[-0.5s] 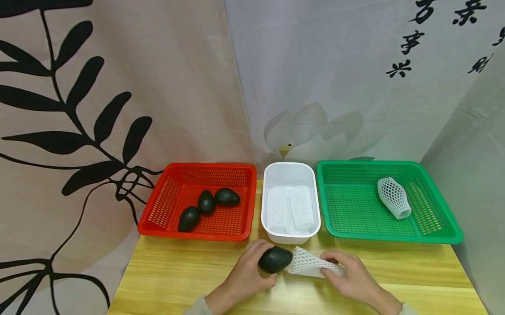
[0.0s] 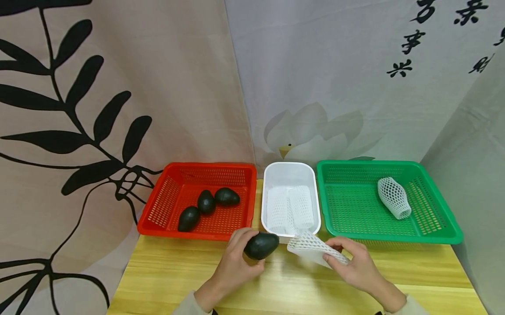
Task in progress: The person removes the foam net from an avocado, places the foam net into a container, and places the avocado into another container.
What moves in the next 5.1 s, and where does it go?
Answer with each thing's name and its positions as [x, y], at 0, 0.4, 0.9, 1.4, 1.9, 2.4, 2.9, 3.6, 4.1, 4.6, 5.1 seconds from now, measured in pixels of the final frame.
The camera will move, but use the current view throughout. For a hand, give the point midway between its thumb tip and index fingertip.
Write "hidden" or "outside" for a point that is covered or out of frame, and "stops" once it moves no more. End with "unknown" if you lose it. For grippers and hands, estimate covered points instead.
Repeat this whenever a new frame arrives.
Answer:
dark green avocado: [261, 246] [249, 234] [235, 222] [228, 216] [226, 214] [225, 214] [224, 215] [223, 217] stops
white foam net: [315, 249] [315, 235] [312, 218] [303, 201] [299, 194] [294, 193] [290, 198] [290, 205] stops
left hand: [257, 248] [245, 235] [232, 223] [226, 217] [223, 214] [222, 214] [220, 215] stops
right hand: [320, 253] [321, 239] [318, 222] [306, 200] [300, 191] [293, 192] [288, 198] [320, 192] [358, 186] [380, 182] [384, 183]

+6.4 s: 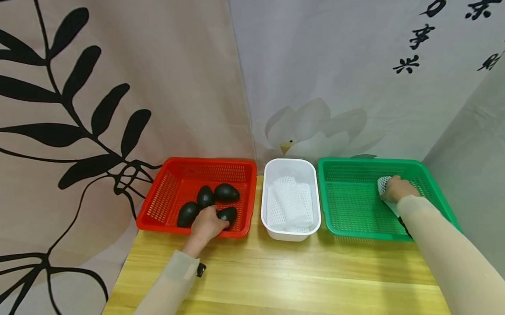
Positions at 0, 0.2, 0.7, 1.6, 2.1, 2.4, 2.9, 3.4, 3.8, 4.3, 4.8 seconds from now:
white foam net: [387, 196] [387, 196] [389, 189] [388, 183] [382, 188] [377, 194] [364, 207] [348, 224] [337, 241] [321, 259] [307, 269]
dark green avocado: [387, 190] [386, 190] [387, 184] [388, 179] [385, 187] [379, 195] [366, 208] [350, 226] [338, 242] [322, 259] [308, 269]
left hand: [218, 215] [219, 214] [217, 213] [223, 210] [230, 212] [236, 217] [244, 223] [253, 232] [261, 244] [270, 255] [275, 262]
right hand: [386, 186] [385, 184] [385, 179] [382, 177] [377, 186] [372, 194] [359, 206] [341, 224] [330, 241] [316, 259] [303, 268]

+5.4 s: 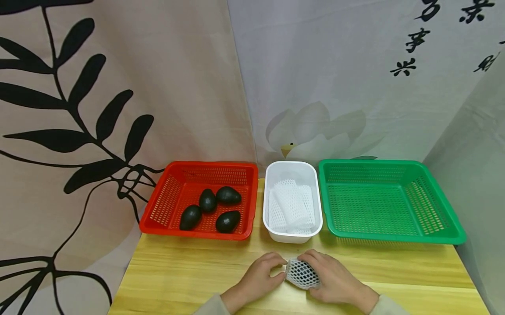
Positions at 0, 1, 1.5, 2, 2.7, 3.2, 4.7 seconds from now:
white foam net: [303, 274] [309, 277] [310, 279] [308, 278] [305, 274] [312, 270] [323, 207]
dark green avocado: [304, 274] [304, 277] [300, 278] [295, 277] [288, 274] [283, 268] [223, 218]
left hand: [282, 268] [290, 275] [296, 282] [292, 278] [285, 273] [278, 267] [218, 218]
right hand: [299, 273] [307, 276] [306, 279] [310, 278] [317, 276] [326, 274] [340, 226]

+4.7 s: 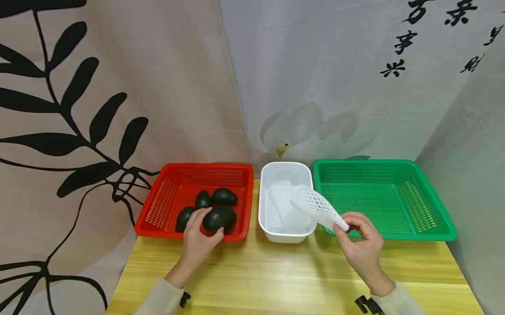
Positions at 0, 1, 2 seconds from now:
white foam net: [317, 207] [299, 185] hidden
dark green avocado: [219, 219] [204, 215] hidden
left hand: [214, 219] [202, 214] unknown
right hand: [334, 225] [312, 196] unknown

